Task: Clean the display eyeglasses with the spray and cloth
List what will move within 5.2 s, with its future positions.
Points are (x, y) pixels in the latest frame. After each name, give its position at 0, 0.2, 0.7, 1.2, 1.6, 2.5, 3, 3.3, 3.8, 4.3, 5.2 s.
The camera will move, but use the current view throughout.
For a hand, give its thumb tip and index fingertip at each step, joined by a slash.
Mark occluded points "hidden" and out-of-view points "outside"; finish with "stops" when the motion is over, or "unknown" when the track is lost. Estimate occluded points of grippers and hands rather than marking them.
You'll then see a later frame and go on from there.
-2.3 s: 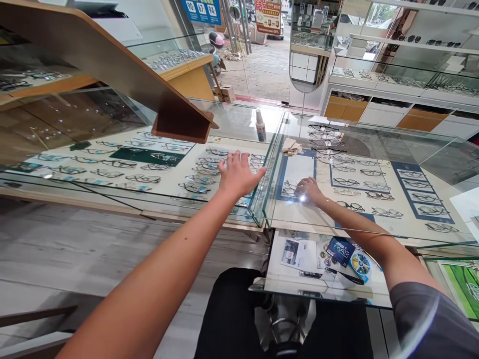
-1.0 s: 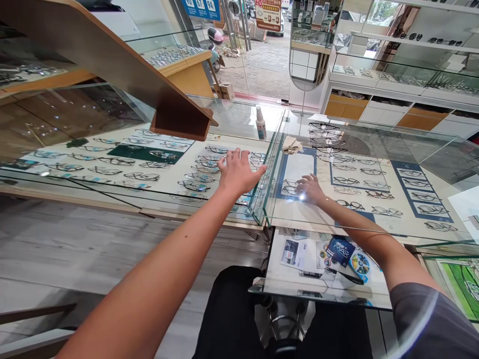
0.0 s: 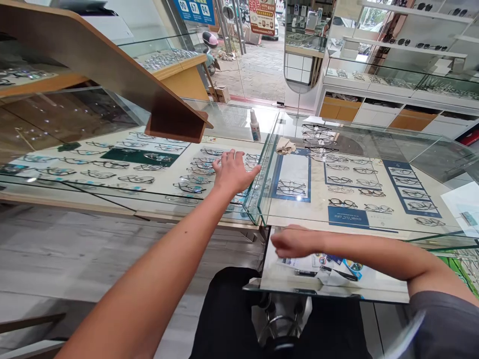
thin dark-rimmed eyeglasses: (320, 147) (320, 147) (318, 145) (295, 179) (289, 238) (289, 171) (289, 174) (290, 173) (289, 172) (290, 174) (295, 173)
left hand: (258, 163)/(243, 153) (257, 163)/(243, 153) (258, 163)/(243, 153) (260, 169)/(243, 156) (258, 168)/(242, 155) (252, 172)/(236, 156) (255, 171)/(238, 156) (255, 171)/(238, 157) (254, 171)/(238, 158) (255, 169)/(240, 157) (243, 164)/(242, 167)
right hand: (278, 252)/(281, 253) (286, 230)/(298, 235) (319, 158)/(322, 158) (306, 189)/(308, 193) (298, 242)/(300, 248) (292, 174)/(290, 179) (292, 177)/(291, 180) (294, 173)/(291, 175) (295, 173)/(288, 167) (294, 172)/(290, 171) (323, 138)/(321, 141)

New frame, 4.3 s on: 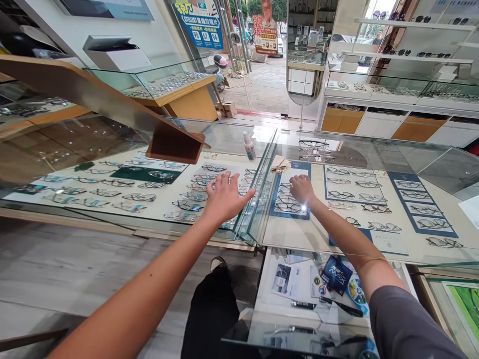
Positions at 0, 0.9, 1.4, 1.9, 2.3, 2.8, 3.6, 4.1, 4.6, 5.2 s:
thin round-rimmed eyeglasses: (314, 153) (314, 153) (310, 148) (290, 217) (288, 287) (297, 180) (290, 181) stops
left hand: (251, 187)/(237, 174) (238, 182)/(238, 185) (239, 184)/(239, 187) (242, 182)/(241, 184) (240, 183)/(240, 185) (239, 184)/(237, 188) (236, 189)/(233, 192) stops
right hand: (293, 186)/(289, 185) (321, 153)/(319, 155) (314, 154)/(316, 155) (307, 211)/(307, 216) (299, 274)/(299, 277) (302, 184)/(300, 186) (292, 179)/(292, 181) (284, 175)/(288, 173) (285, 179)/(288, 173) (285, 181)/(284, 181)

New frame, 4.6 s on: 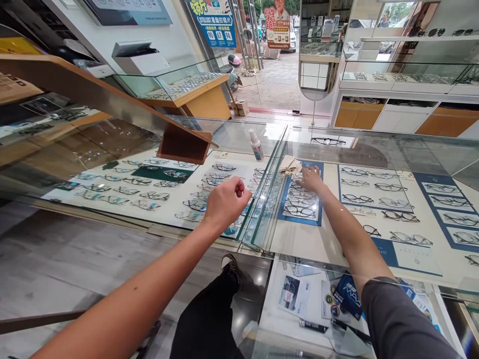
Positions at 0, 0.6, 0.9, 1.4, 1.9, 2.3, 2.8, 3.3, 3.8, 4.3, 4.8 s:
black-frame eyeglasses: (328, 142) (328, 142) (328, 142) (328, 142) (328, 142) (324, 137) (247, 334) (311, 222) (306, 172) stops
left hand: (245, 191)/(241, 194) (246, 190)/(243, 193) (247, 185)/(246, 189) (249, 182)/(249, 185) (248, 183)/(247, 187) (247, 182)/(247, 187) (250, 181)/(248, 184) (248, 182)/(248, 185) (245, 187)/(243, 191) stops
right hand: (296, 179)/(299, 172) (295, 182)/(294, 181) (277, 227)/(278, 232) (277, 325)/(290, 320) (327, 154)/(329, 148) (319, 149)/(323, 145) (277, 317)/(273, 263) (306, 231)/(304, 216) (302, 173)/(305, 168) (298, 173)/(303, 171) (298, 171)/(302, 171)

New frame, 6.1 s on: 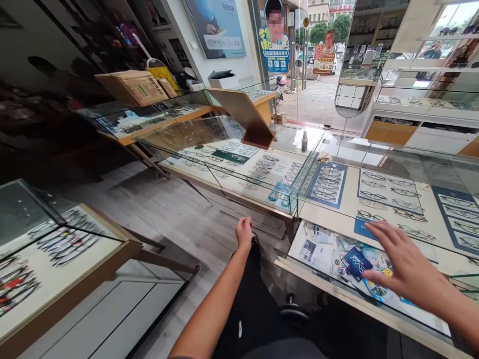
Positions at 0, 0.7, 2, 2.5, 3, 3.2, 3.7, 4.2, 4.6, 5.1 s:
glass-fronted drawer with leaflets: (356, 269) (353, 255) hidden hidden hidden hidden hidden hidden hidden hidden
glass-fronted drawer with cloths and packets: hidden hidden hidden (245, 218) (238, 231) stops
left hand: (250, 214)/(250, 218) (272, 210)/(271, 213) unknown
right hand: (361, 259)/(362, 222) (359, 257)/(382, 224) (368, 216)/(377, 196) (370, 190)/(379, 186) (369, 172)/(378, 181) (371, 168)/(378, 178) (367, 171)/(375, 167) stops

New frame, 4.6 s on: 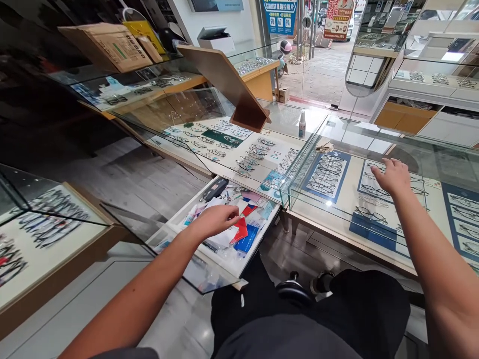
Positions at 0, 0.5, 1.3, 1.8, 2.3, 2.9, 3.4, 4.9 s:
bunch of round eyeglasses with blue tags: hidden (275, 183) (273, 180) (268, 181) (227, 202) (362, 192) (359, 201) (364, 197)
left hand: (238, 218)/(233, 222) (247, 222)/(245, 225) (272, 183)/(278, 183) (265, 188)/(266, 189) (220, 205)/(214, 203) (344, 189)/(344, 189) (348, 194)/(348, 194) (265, 181)/(266, 181)
right hand: (373, 165)/(383, 160) (372, 166)/(382, 160) (375, 166)/(380, 163) (372, 166)/(376, 163) (376, 166)/(387, 163) (403, 165)/(395, 170) (408, 160)/(397, 171) unknown

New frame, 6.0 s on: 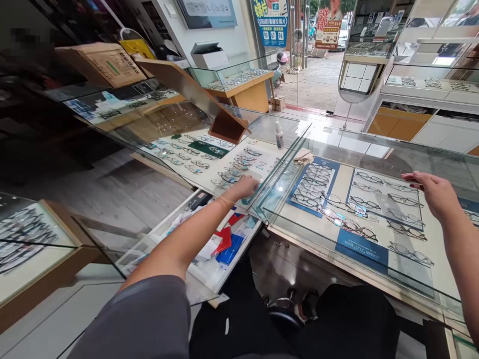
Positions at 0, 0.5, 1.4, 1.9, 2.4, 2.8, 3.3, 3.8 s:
bunch of dark thin-rimmed eyeglasses: (256, 186) (193, 243) (356, 182) (352, 190) (349, 193) (349, 191) (355, 193) (355, 193)
left hand: (252, 189)/(254, 191) (192, 236)/(190, 237) (344, 178)/(344, 181) (340, 186)/(340, 190) (339, 190)/(338, 193) (339, 189)/(341, 190) (346, 195)/(345, 196) (248, 262)/(249, 264)
right hand: (410, 173)/(405, 178) (401, 169)/(396, 177) (396, 170)/(390, 178) stops

